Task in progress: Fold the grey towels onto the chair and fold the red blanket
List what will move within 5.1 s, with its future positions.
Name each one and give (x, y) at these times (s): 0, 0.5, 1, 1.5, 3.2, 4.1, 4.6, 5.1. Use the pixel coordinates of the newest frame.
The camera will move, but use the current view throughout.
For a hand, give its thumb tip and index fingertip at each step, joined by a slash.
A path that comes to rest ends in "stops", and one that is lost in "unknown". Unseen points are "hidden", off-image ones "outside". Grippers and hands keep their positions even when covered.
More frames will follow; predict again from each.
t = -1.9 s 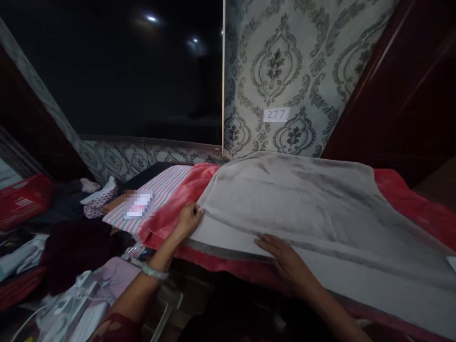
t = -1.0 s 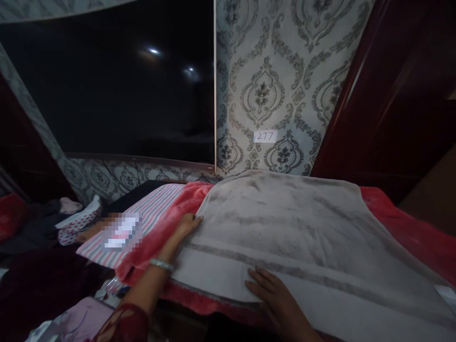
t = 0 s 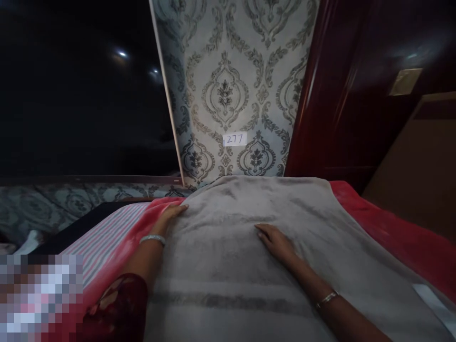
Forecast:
grey towel: (267, 252) (269, 241) (252, 243) (245, 236) (238, 240) (276, 272) (284, 269) (272, 261)
red blanket: (132, 245) (132, 245) (132, 245) (132, 245) (132, 245) (132, 245) (132, 245) (132, 273)
left hand: (186, 203)/(185, 209) (185, 202)/(184, 201) (223, 209)/(222, 199) (233, 219)/(232, 206) (234, 237)/(234, 223) (161, 267)/(158, 255) (150, 271)/(152, 270) (127, 258)/(121, 266)
right hand: (260, 235)/(253, 228) (261, 236)/(254, 229) (265, 231)/(260, 223) (345, 211)/(344, 210) (430, 282)/(432, 282) unknown

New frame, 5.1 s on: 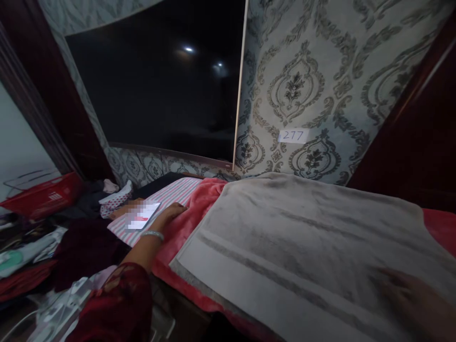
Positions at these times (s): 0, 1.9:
red blanket: (189, 220) (204, 240)
left hand: (189, 209)/(185, 212) (205, 208)/(201, 206)
right hand: (370, 272)/(362, 268) (346, 266)/(342, 265)

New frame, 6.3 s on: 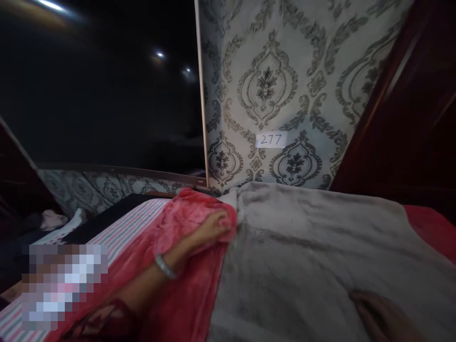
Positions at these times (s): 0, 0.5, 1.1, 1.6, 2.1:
red blanket: (182, 247) (195, 253) (191, 253) (195, 252) (178, 249)
left hand: (231, 226)/(225, 226) (277, 322)/(282, 309) (288, 334)/(289, 324) (256, 280)/(274, 269) (226, 232)/(237, 223)
right hand: (357, 305)/(349, 299) (275, 241)/(271, 221) (254, 218)/(257, 216) (338, 184)/(337, 182) (283, 171)/(284, 168)

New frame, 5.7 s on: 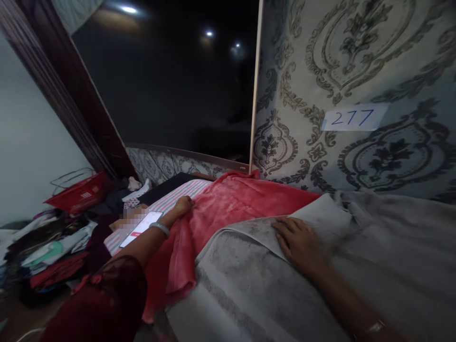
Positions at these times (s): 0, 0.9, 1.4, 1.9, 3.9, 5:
grey towel: (321, 276) (321, 276) (321, 276) (321, 276) (389, 304) (395, 295)
red blanket: hidden (196, 227) (189, 230) (188, 232) (195, 211) (195, 211)
right hand: (278, 232)/(271, 224) (304, 303)/(292, 280) (305, 305)/(293, 282) (305, 303)/(292, 282) (351, 284)/(332, 266) (348, 286)/(329, 270)

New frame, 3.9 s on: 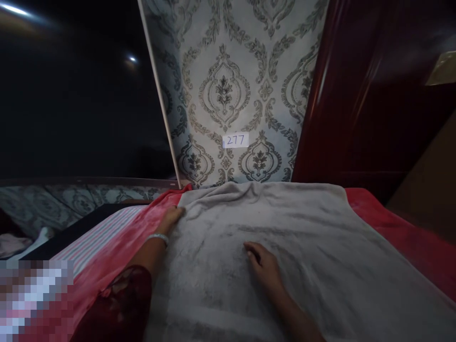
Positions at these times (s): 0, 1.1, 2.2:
grey towel: (274, 256) (276, 248) (271, 242)
left hand: (186, 208)/(181, 205) (207, 197)/(208, 194) (188, 188)/(186, 189)

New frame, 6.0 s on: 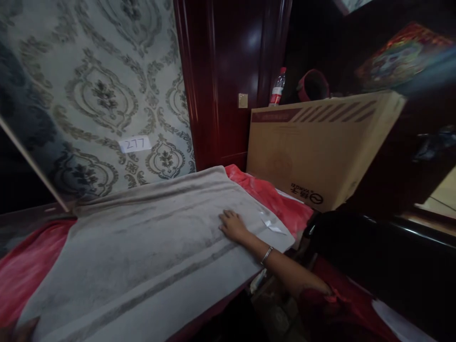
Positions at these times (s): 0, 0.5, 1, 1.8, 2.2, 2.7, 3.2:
red blanket: (32, 266) (32, 266) (272, 183) (255, 209) (254, 208) stops
right hand: (221, 228)/(218, 218) (240, 219)/(239, 210) (291, 194)/(290, 189) (239, 211)/(233, 204) (284, 200)/(285, 204) (304, 194)/(302, 192) (294, 192)/(291, 189)

